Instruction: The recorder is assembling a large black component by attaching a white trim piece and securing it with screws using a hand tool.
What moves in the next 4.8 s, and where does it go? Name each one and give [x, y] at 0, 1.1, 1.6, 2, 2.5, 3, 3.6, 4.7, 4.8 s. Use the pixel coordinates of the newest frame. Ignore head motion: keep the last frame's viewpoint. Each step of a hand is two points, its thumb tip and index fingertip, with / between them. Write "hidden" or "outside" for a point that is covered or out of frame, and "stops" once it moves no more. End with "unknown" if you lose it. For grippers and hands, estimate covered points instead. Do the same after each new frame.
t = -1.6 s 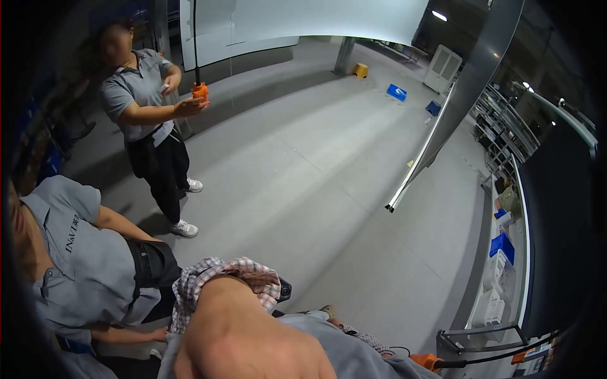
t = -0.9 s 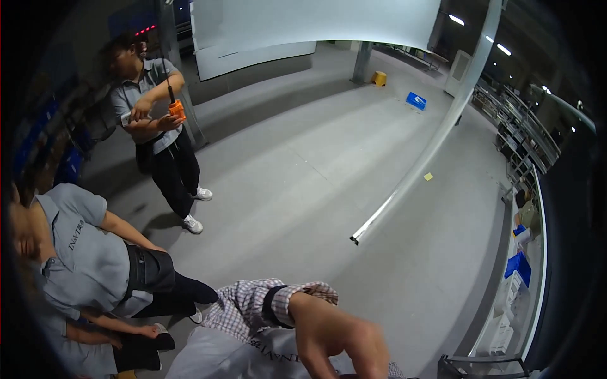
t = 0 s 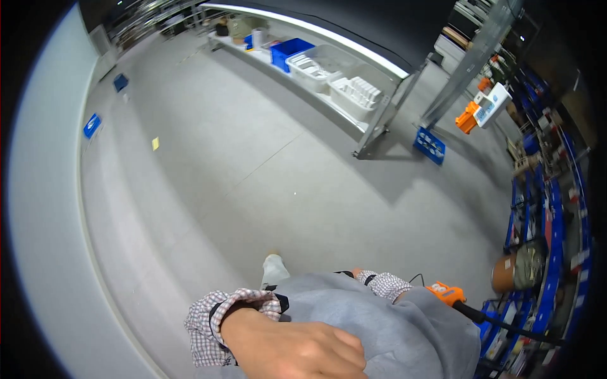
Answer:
long thin black strip: [365, 41] [365, 41] [365, 41] [352, 34] [350, 34] [357, 42] stops
left hand: outside [371, 82]/[373, 80] [376, 56]/[376, 57] [402, 64]/[406, 63] [401, 67]/[400, 65] [404, 75]/[406, 75] [400, 76]/[402, 76] stops
right hand: [343, 276]/[347, 276] [374, 188]/[374, 193] [360, 106]/[360, 106] [369, 98]/[372, 100] [389, 94]/[391, 95] [389, 96]/[390, 97] [388, 96]/[389, 97] stops

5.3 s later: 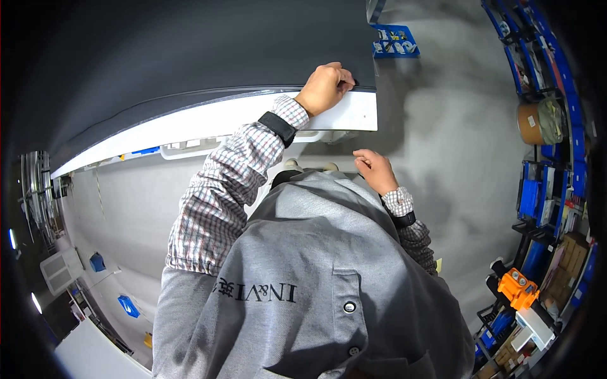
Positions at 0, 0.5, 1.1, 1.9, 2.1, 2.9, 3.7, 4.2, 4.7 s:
long thin black strip: [209, 90] [207, 91] [206, 92] [201, 93] [200, 97] [171, 107] [171, 106] [149, 114] [159, 112]
left hand: [344, 85]/[352, 82] [343, 87]/[351, 84] [345, 87]/[351, 86] [316, 85]/[317, 83] [317, 85]/[317, 84] [278, 83]/[278, 84] [276, 87]/[276, 86] [236, 88]/[236, 91] [244, 90]/[244, 91]
right hand: [357, 162]/[357, 154] [373, 147]/[373, 141] [370, 91]/[371, 87] [367, 89]/[365, 88] [363, 90]/[363, 89] [344, 88]/[344, 88] [302, 88]/[301, 87] [308, 90]/[306, 88] [263, 91]/[261, 91]

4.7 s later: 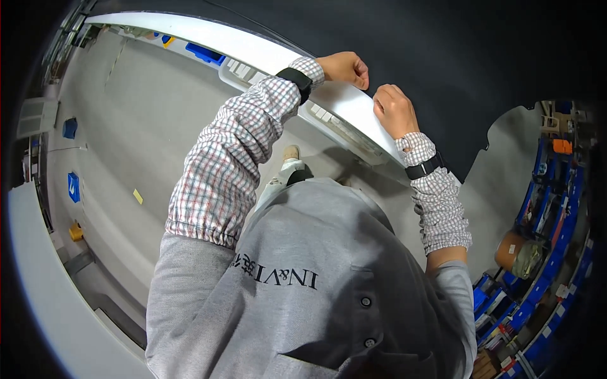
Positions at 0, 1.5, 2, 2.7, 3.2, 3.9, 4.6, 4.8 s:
long thin black strip: [280, 36] [279, 40] [221, 19] [200, 14] [197, 12] [206, 19] [186, 17] [186, 14]
left hand: [364, 86]/[362, 86] [274, 34]/[272, 33] [275, 37]/[274, 40] [242, 28]/[242, 30] [230, 27]/[229, 29] [201, 15]/[203, 18] [183, 13]/[181, 14] [182, 11]/[184, 12]
right hand: [381, 102]/[381, 102] [333, 74]/[333, 72] [311, 61]/[308, 58] [288, 55]/[285, 51] [251, 40]/[249, 36] [241, 34]/[237, 30] [223, 29]/[219, 25] [224, 27]/[220, 24]

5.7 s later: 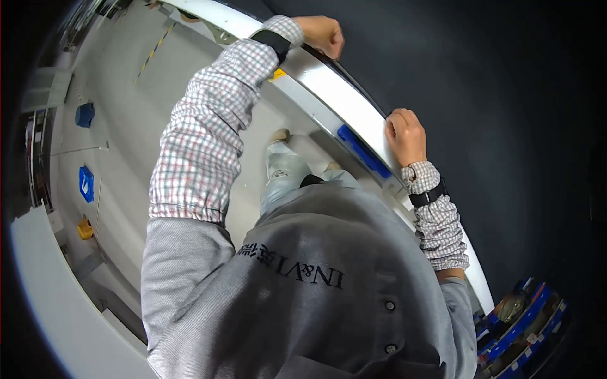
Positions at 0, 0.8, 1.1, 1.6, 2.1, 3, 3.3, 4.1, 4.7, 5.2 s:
long thin black strip: [347, 74] [335, 59] [317, 50] [291, 30] [308, 37] [288, 15] [292, 17] [279, 7] [266, 1] outside
left hand: [331, 56]/[330, 58] [325, 47]/[324, 51] [306, 38]/[305, 38] [281, 18]/[280, 21] [302, 29]/[302, 32] [277, 4]/[278, 9] [285, 7]/[286, 12] outside outside outside
right hand: [391, 126]/[393, 123] [375, 104]/[374, 100] [359, 91]/[357, 86] [349, 81]/[347, 75] [326, 55]/[324, 52] [326, 49]/[325, 44] [312, 37]/[312, 34] [329, 44]/[326, 36] [317, 39]/[315, 33] [320, 37]/[317, 29]

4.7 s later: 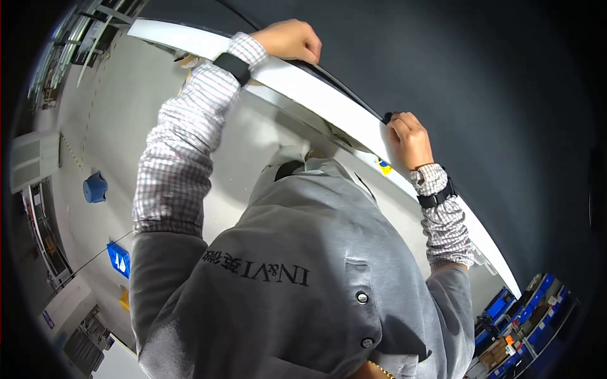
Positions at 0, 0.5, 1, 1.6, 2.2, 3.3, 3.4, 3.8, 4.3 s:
long thin black strip: [337, 82] [339, 77] [367, 105] [318, 67] [331, 73] [313, 36] [313, 35] [306, 41] [377, 90]
left hand: [314, 59]/[312, 58] [319, 55]/[317, 58] [358, 96]/[354, 96] [284, 40]/[280, 41] [304, 47]/[298, 45] outside outside outside/[235, 0] [368, 76]/[364, 71]
right hand: [395, 130]/[395, 126] [398, 129]/[397, 123] [389, 126]/[389, 122] [390, 126]/[390, 122] [391, 128]/[391, 124] [404, 124]/[405, 122] [404, 127]/[406, 124] [411, 128]/[413, 125] [403, 120]/[405, 116]

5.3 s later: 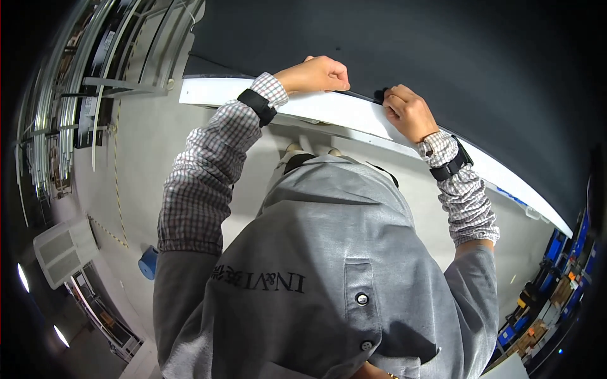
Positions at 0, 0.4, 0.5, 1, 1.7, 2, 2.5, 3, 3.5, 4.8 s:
long thin black strip: [358, 95] [329, 82] [305, 77] [317, 83] [313, 79] [324, 82] [340, 83] [351, 77] [359, 70] [360, 69]
left hand: [346, 89]/[340, 90] [302, 70]/[298, 70] [271, 64]/[267, 65] [286, 71]/[288, 73] [270, 65]/[268, 66] [282, 67]/[282, 68] [309, 71]/[306, 72] [323, 73]/[319, 72] [321, 64]/[314, 65] [317, 59]/[315, 60]
right hand: [391, 107]/[391, 106] [385, 105]/[385, 102] [386, 106]/[385, 104] [381, 102]/[380, 98] [375, 101]/[373, 97] [377, 99]/[374, 94] [374, 95]/[373, 92] [373, 90]/[371, 84] [381, 92]/[367, 77] [383, 93]/[367, 76]

